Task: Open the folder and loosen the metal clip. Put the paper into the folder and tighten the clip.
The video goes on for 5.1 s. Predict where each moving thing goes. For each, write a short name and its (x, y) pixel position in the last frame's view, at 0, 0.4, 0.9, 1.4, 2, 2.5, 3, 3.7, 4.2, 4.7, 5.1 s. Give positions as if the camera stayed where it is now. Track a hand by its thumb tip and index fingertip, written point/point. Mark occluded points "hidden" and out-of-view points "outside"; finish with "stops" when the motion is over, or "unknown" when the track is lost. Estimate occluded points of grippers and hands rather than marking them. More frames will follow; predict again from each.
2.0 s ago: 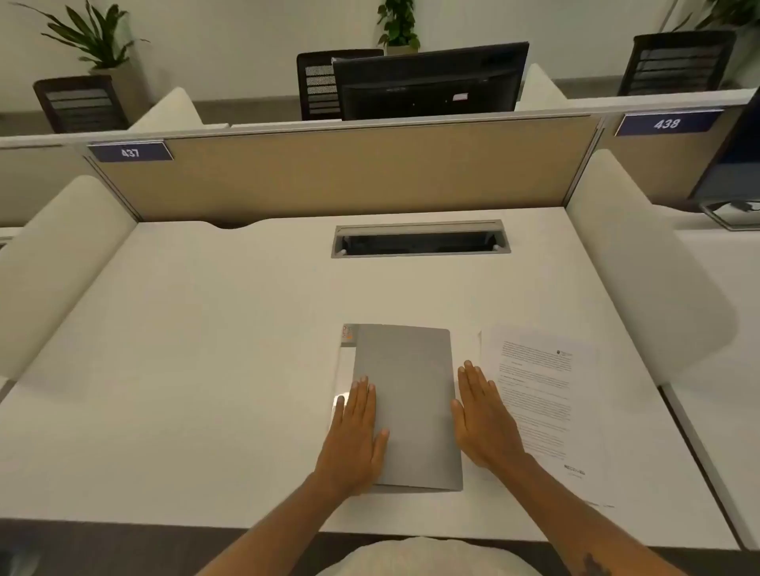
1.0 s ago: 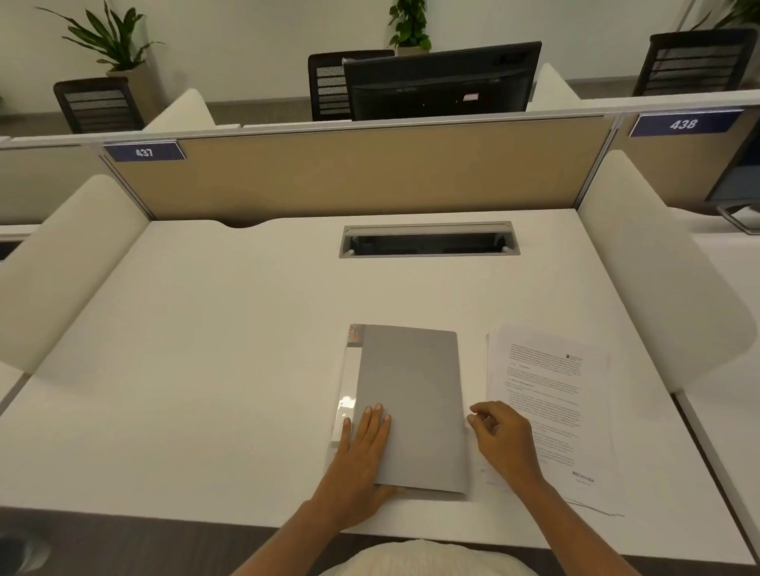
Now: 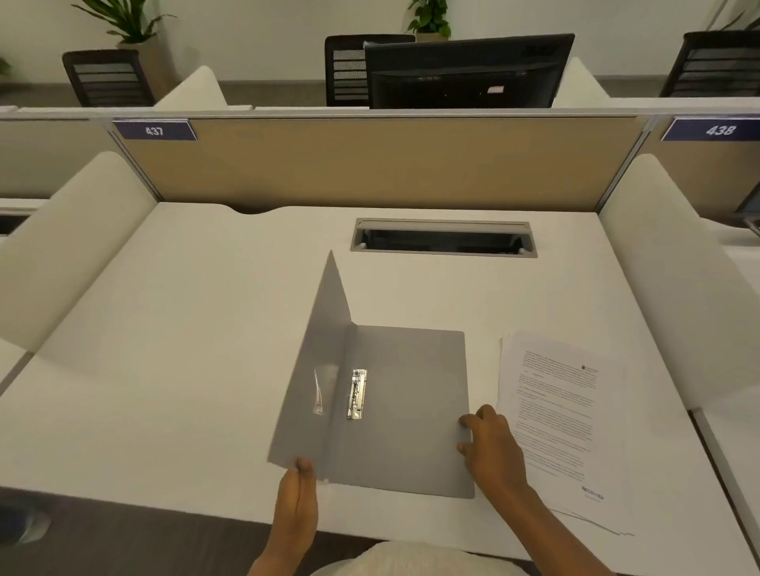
gray folder with metal clip: (380, 404) (347, 400) (337, 400) (337, 402) (337, 400) (336, 398) (336, 396) (336, 400) (349, 396) (337, 401) (337, 401)
left hand: (305, 461)/(319, 466) (263, 447)/(256, 432) (236, 449)/(158, 462) (337, 440)/(283, 407) (353, 441)/(292, 403) (351, 441)/(293, 404) (352, 439)/(294, 403) (348, 439)/(297, 405) (358, 434)/(302, 395) (360, 439)/(304, 398) (466, 391)/(449, 354)
right hand: (463, 442)/(464, 424) (462, 436)/(460, 417) (458, 434)/(457, 417) (459, 437)/(456, 418) (368, 420)/(411, 381) (337, 408)/(400, 366) (340, 396)/(378, 365) (346, 359)/(345, 360) (362, 348)/(359, 351) (412, 363)/(412, 361) (519, 385)/(520, 375)

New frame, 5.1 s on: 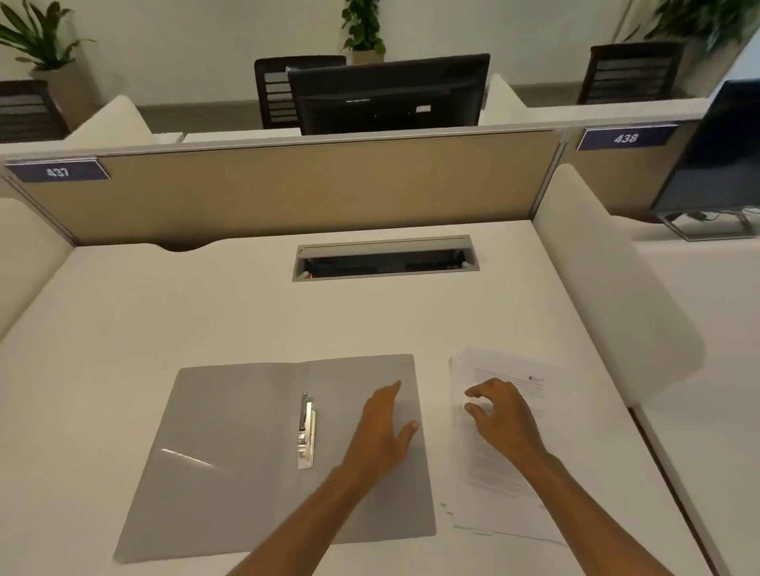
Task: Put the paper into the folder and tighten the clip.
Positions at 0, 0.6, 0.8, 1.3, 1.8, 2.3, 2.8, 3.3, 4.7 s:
stack of printed papers: (511, 442) (511, 442) (512, 440) (512, 439) (522, 426) (569, 364) (548, 391) (452, 428) (363, 444)
left hand: (417, 422)/(398, 384) (470, 378)/(439, 341) (475, 373)/(443, 336) (481, 382)/(463, 375) (482, 394)/(477, 385) (504, 351)/(495, 324) (485, 396)/(478, 372) (411, 424)/(403, 413) (297, 442)/(300, 391)
right hand: (469, 407)/(469, 397) (497, 436)/(494, 407) (498, 436)/(495, 405) (496, 438)/(495, 407) (553, 417)/(598, 389) (611, 379)/(626, 355) (585, 403)/(591, 388) (493, 426)/(493, 414) (395, 433)/(400, 422)

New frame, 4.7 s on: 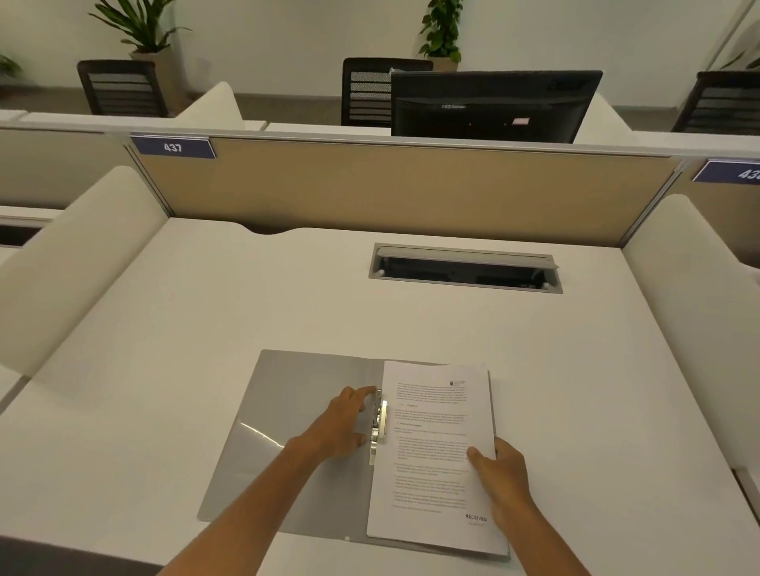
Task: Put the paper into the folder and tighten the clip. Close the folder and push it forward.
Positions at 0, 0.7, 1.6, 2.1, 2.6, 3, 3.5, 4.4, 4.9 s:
gray folder with metal clip: (359, 447) (359, 447) (359, 447) (359, 447) (359, 447) (359, 447) (359, 447) (361, 448) (420, 460)
left hand: (368, 438)/(375, 388) (380, 429)/(381, 387) (375, 438)/(372, 434) (378, 447)/(353, 416) (382, 452)/(336, 408) (381, 451)/(336, 409) (302, 442)/(265, 423) (248, 404)/(261, 390) (399, 412)/(392, 361)
right hand: (471, 449)/(474, 438) (469, 445)/(483, 430) (467, 453)/(491, 432) stops

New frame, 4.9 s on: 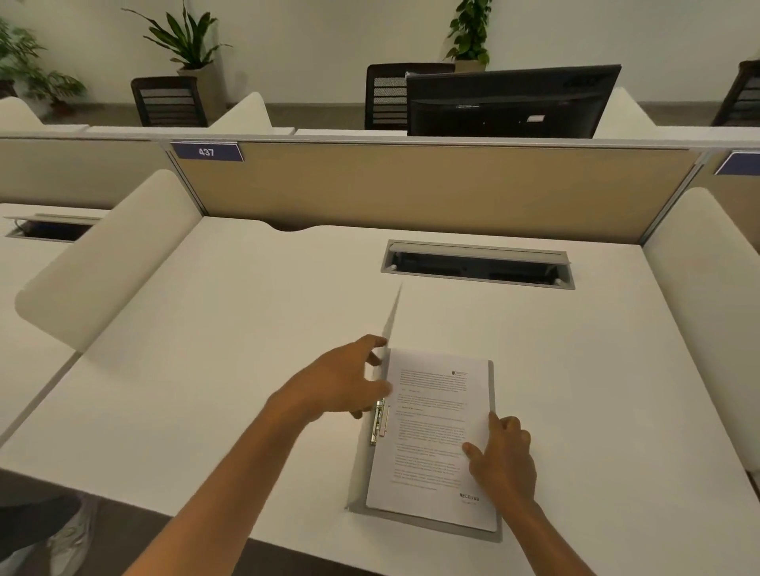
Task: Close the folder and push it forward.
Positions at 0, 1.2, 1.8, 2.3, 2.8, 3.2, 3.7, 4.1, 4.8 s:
gray folder with metal clip: (410, 433) (434, 439) (434, 438) (436, 438) (429, 436) (411, 424) (369, 375) (332, 307) (332, 276)
left hand: (389, 386)/(387, 341) (505, 454)/(477, 401) (381, 429)/(353, 413) (383, 431)/(378, 425) (370, 426)/(370, 418) (351, 412)/(356, 410) (313, 366)/(315, 363) (283, 306)/(284, 304) (289, 272)/(290, 284)
right hand: (463, 439)/(490, 415) (527, 457)/(522, 444) (507, 453)/(504, 437) (501, 454)/(509, 440) (492, 449)/(491, 441) (474, 420)/(471, 412) (429, 369)/(430, 356) (381, 303)/(392, 286) (366, 275)/(380, 267)

